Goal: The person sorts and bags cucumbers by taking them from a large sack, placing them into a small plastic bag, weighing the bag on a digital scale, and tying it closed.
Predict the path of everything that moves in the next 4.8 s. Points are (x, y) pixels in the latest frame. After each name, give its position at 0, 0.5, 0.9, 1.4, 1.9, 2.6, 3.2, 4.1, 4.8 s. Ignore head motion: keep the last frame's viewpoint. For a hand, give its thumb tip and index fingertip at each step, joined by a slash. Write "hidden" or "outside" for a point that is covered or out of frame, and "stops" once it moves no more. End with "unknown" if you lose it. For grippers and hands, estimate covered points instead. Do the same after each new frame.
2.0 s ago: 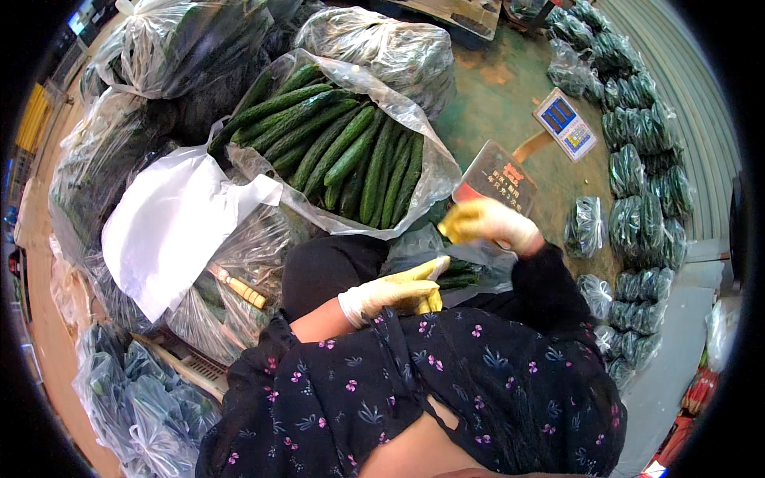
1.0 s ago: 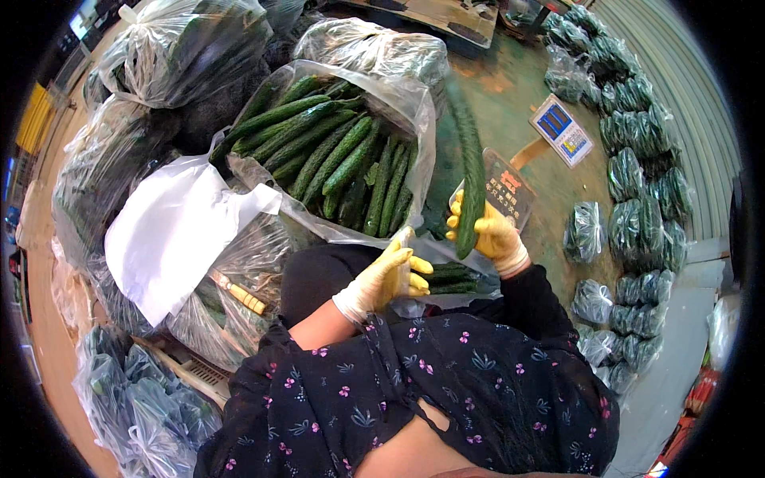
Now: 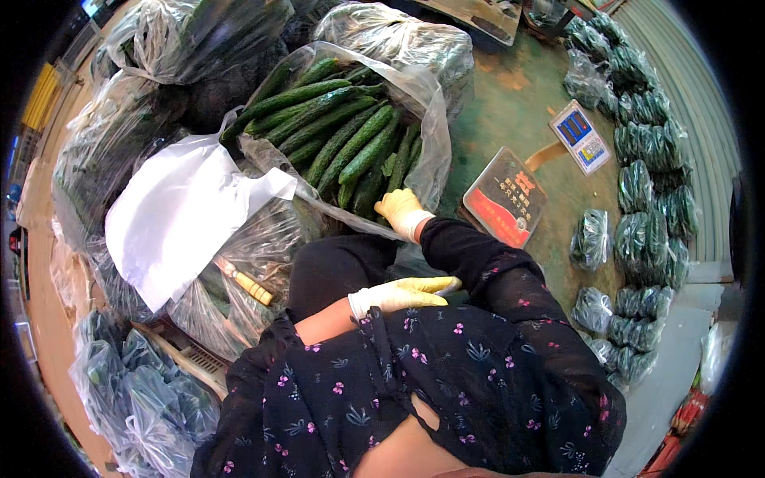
small clear plastic bag: (421, 265) (465, 276) (465, 278) (451, 277) (437, 262) (423, 253) (452, 270) (462, 279) (457, 280)
slender green cucumber: (402, 161) (470, 147) (499, 246) (457, 239) hidden hidden hidden hidden hidden
pair of green cucumbers: hidden hidden hidden hidden hidden (398, 176) (425, 173) (516, 199) (455, 275)
left hand: (444, 304)/(454, 282) (438, 269)/(440, 239) (423, 250)/(426, 226) (439, 283)/(447, 251) (447, 299)/(456, 257) (443, 287)/(446, 252) (439, 279)/(442, 249) (418, 255)/(423, 226) (430, 274)/(436, 244)
right hand: (392, 211)/(385, 210) (506, 131)/(498, 123) (503, 251)/(505, 227) (412, 193)/(402, 192) (441, 213)/(441, 210) (393, 186)/(412, 187) (430, 168)/(411, 170) (486, 246)/(468, 203) (429, 208)/(417, 205)

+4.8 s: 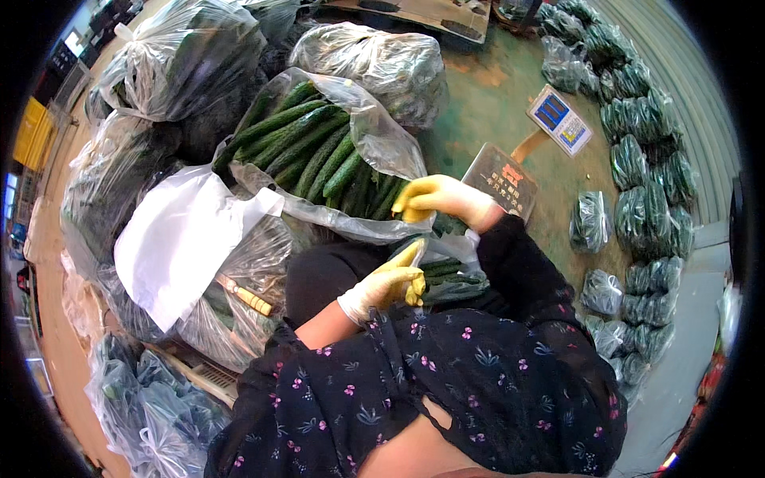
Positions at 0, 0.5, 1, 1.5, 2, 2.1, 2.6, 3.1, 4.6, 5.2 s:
small clear plastic bag: (447, 275) (444, 268) (422, 270) (430, 270) (430, 269) (434, 266) (452, 275) (433, 271) (524, 221) (525, 212)
pair of green cucumbers: hidden hidden (367, 161) (366, 163) (372, 162) (388, 161) (476, 157) (436, 229) hidden hidden
left hand: (418, 272)/(424, 243) (426, 276)/(429, 245) (427, 275)/(430, 247) (426, 276)/(425, 247) (427, 276)/(430, 247) (426, 275)/(425, 245) (408, 260)/(413, 233) (387, 231)/(402, 216) (598, 114)/(596, 137) (529, 166)/(519, 149)
right hand: (412, 209)/(401, 207) (414, 139)/(421, 126) (344, 211)/(373, 175) (356, 174)/(361, 184) (364, 160)/(358, 171) (383, 159)/(375, 169) (498, 209)/(456, 177) (429, 267)/(440, 228) (550, 261)/(553, 262) (523, 237)/(519, 233)

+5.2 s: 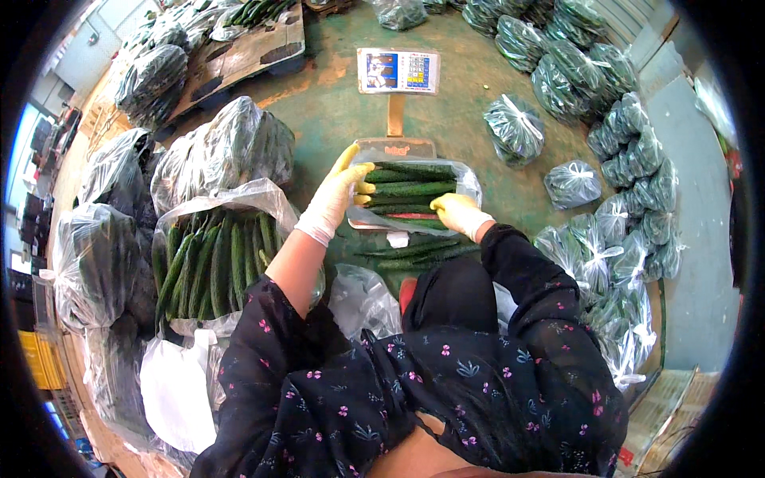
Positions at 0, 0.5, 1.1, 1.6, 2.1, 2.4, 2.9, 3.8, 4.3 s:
small clear plastic bag: (412, 195) (395, 192) (419, 189) (421, 192) (420, 187) (418, 189) (411, 183) (415, 199) (401, 208)
thick green cucumber: (409, 189) (394, 191) (412, 193) (403, 193) (403, 193) (403, 197) (402, 190) (457, 191) (397, 181)
left hand: (363, 166)/(356, 148) (295, 171)/(317, 164) (366, 172)/(364, 154) (362, 174)/(360, 159) (379, 195)/(355, 160) (368, 197)/(347, 161) (354, 168)/(348, 149) (356, 187)/(345, 169) (371, 219)/(350, 190)
right hand: (438, 211)/(434, 208) (434, 204)/(423, 193) (488, 193)/(490, 184) (420, 195)/(414, 190) (419, 195)/(416, 190) (427, 194)/(423, 187) (412, 195)/(415, 181) (499, 218)/(500, 194) (467, 240)/(439, 234)

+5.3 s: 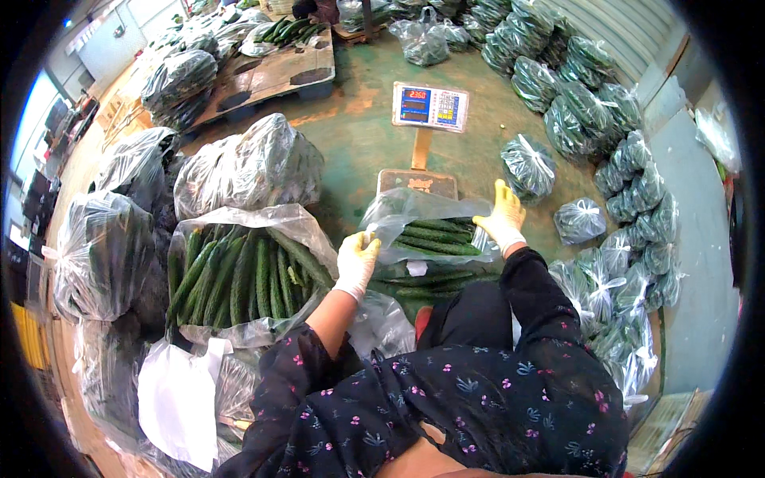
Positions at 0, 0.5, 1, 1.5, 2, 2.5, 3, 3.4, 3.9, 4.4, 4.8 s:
small clear plastic bag: (430, 229) (431, 228) (441, 232) (439, 232) (439, 231) (447, 221) (443, 223) (439, 230) (440, 227) outside outside
dark green cucumber: hidden hidden hidden hidden (474, 277) (449, 223) (439, 211) (438, 215) hidden hidden hidden
left hand: (377, 243)/(372, 238) (376, 239)/(365, 232) (365, 237)/(364, 234) (367, 247)/(359, 238) (373, 244)/(369, 245) (394, 193)/(398, 178) (394, 219)/(388, 195) (383, 224)/(381, 224) (298, 145)/(298, 148) unknown
right hand: (478, 219)/(496, 181) (477, 233)/(468, 235) (486, 322)/(488, 322) (447, 290)/(442, 279) (504, 281)/(502, 268) (467, 218)/(467, 210) (466, 221)/(459, 219) (506, 246)/(521, 230) (565, 147)/(563, 112) (692, 392)/(726, 297) outside

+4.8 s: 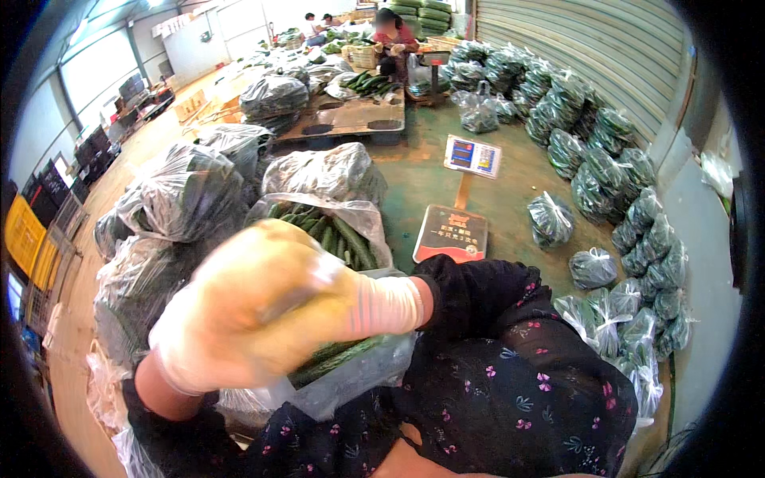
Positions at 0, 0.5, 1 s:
small clear plastic bag: (347, 364) (303, 331) (323, 335)
left hand: (326, 323)/(331, 279) (214, 311)/(244, 313) (201, 302)/(236, 297)
right hand: (285, 339)/(247, 266) (338, 280)/(306, 234) (390, 258)/(370, 253)

